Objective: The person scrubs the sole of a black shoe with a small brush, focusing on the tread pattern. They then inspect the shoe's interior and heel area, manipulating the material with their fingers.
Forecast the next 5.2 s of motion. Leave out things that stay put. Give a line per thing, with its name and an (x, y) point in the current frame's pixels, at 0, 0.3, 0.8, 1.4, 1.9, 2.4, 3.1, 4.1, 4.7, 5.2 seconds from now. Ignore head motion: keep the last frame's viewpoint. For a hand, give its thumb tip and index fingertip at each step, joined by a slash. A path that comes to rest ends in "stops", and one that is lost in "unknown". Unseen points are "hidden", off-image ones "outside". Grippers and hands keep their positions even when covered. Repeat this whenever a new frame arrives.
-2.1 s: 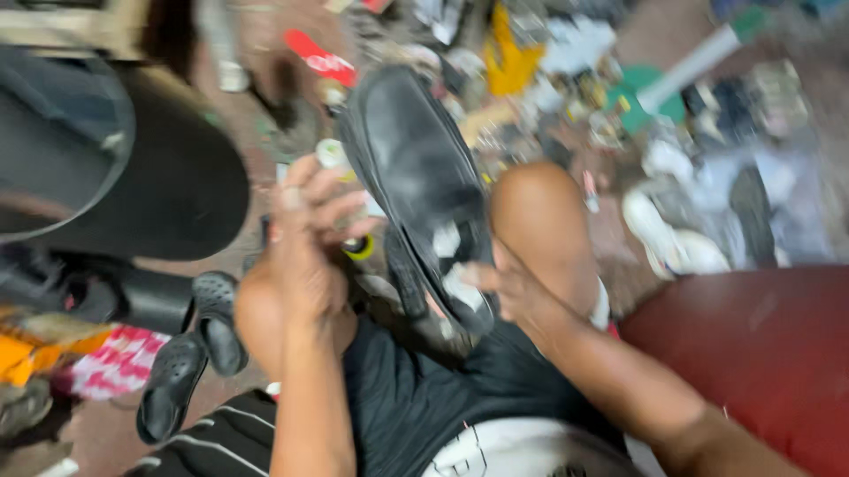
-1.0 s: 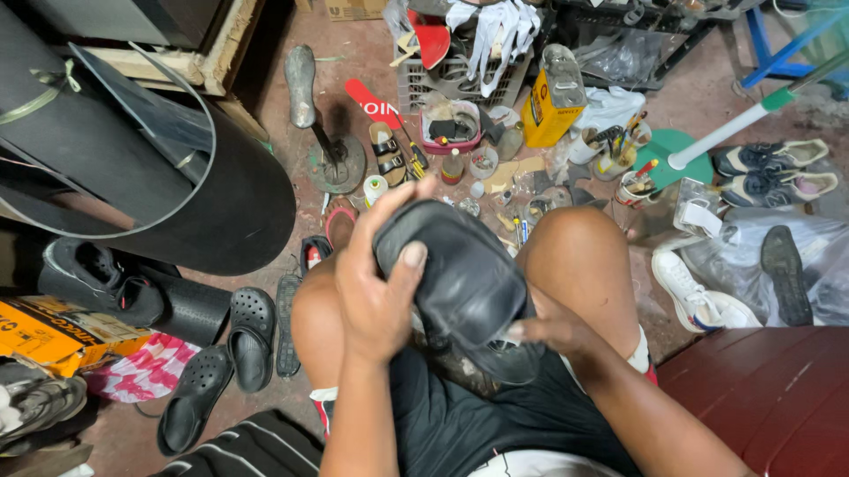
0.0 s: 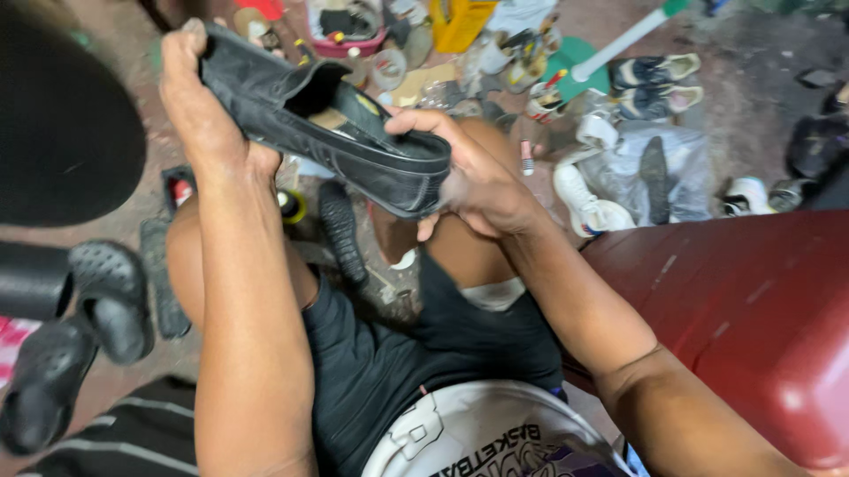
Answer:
black leather loafer: (318, 122) (347, 133) (341, 130) (345, 131) (344, 134) (333, 125) (370, 137) stops
left hand: (188, 33)/(218, 39) (233, 45)/(257, 50) (226, 34)/(257, 33) (206, 26)/(238, 31) (209, 26)/(240, 25) unknown
right hand: (436, 188)/(392, 123) (428, 244)/(422, 151) (435, 253)/(439, 193) (447, 250)/(464, 208) (459, 237)/(468, 210) (420, 220)/(411, 162) (427, 209)/(385, 154) (422, 184)/(392, 163) (406, 221)/(415, 143) (390, 222)/(397, 184)

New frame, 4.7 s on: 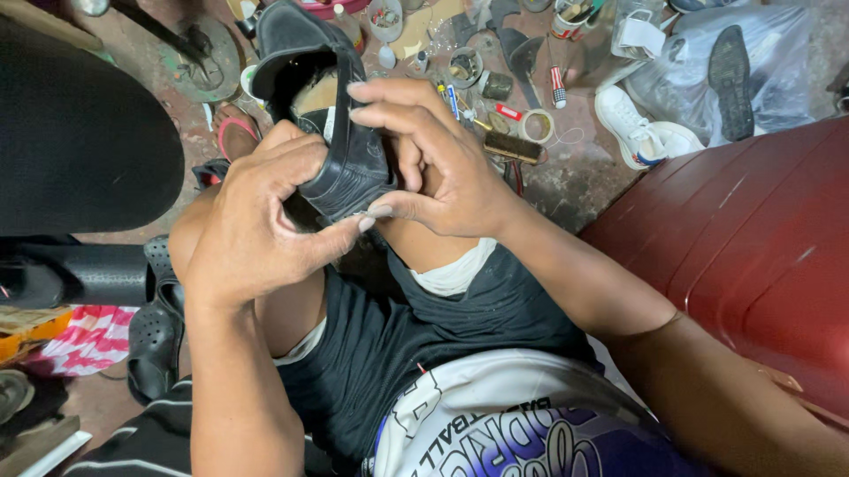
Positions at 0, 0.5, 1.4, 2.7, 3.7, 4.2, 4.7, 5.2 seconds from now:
black leather loafer: (322, 119) (327, 123) (335, 144) (322, 136) (323, 115) (365, 126) (331, 177) (351, 226)
left hand: (365, 229)/(339, 191) (339, 218)/(336, 175) (360, 256)/(353, 198) (366, 229)/(361, 187) (382, 245)/(350, 194) (391, 288)/(387, 225) (358, 238)/(353, 208) (358, 208)/(364, 213)
right hand: (373, 211)/(366, 124) (363, 211)/(377, 164) (400, 210)/(357, 177) (404, 194)/(347, 161) (400, 203)/(348, 152) (412, 258)/(388, 199) (381, 219)/(367, 213) (385, 204)/(375, 226)

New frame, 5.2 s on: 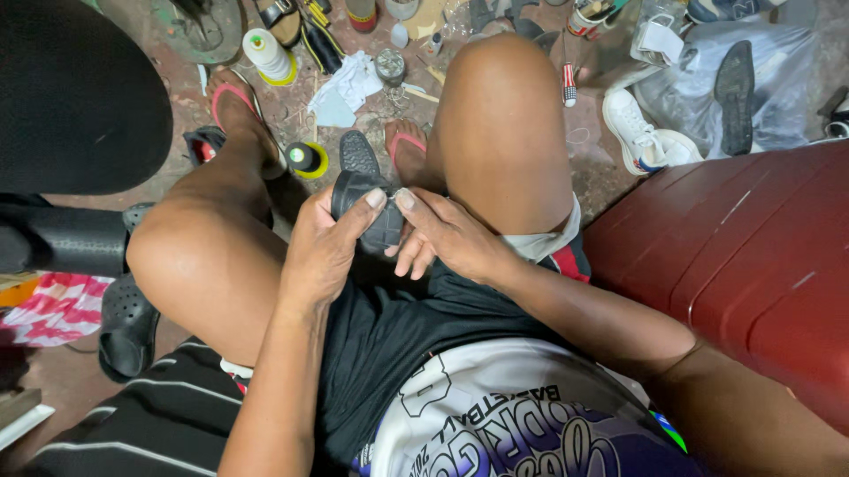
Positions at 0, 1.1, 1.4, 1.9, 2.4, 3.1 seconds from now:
black leather loafer: (369, 215) (362, 217) (336, 218) (311, 201) (312, 210) (323, 213)
left hand: (379, 196)/(384, 202) (387, 277)/(380, 243) (329, 225)/(339, 200) (278, 68)/(292, 70) (262, 41)/(285, 47) (257, 37)/(289, 46)
right hand: (407, 194)/(390, 216) (397, 269)/(394, 238) (403, 265)/(386, 250) (494, 218)/(457, 202) (449, 152)/(442, 159) (430, 167)/(426, 175)

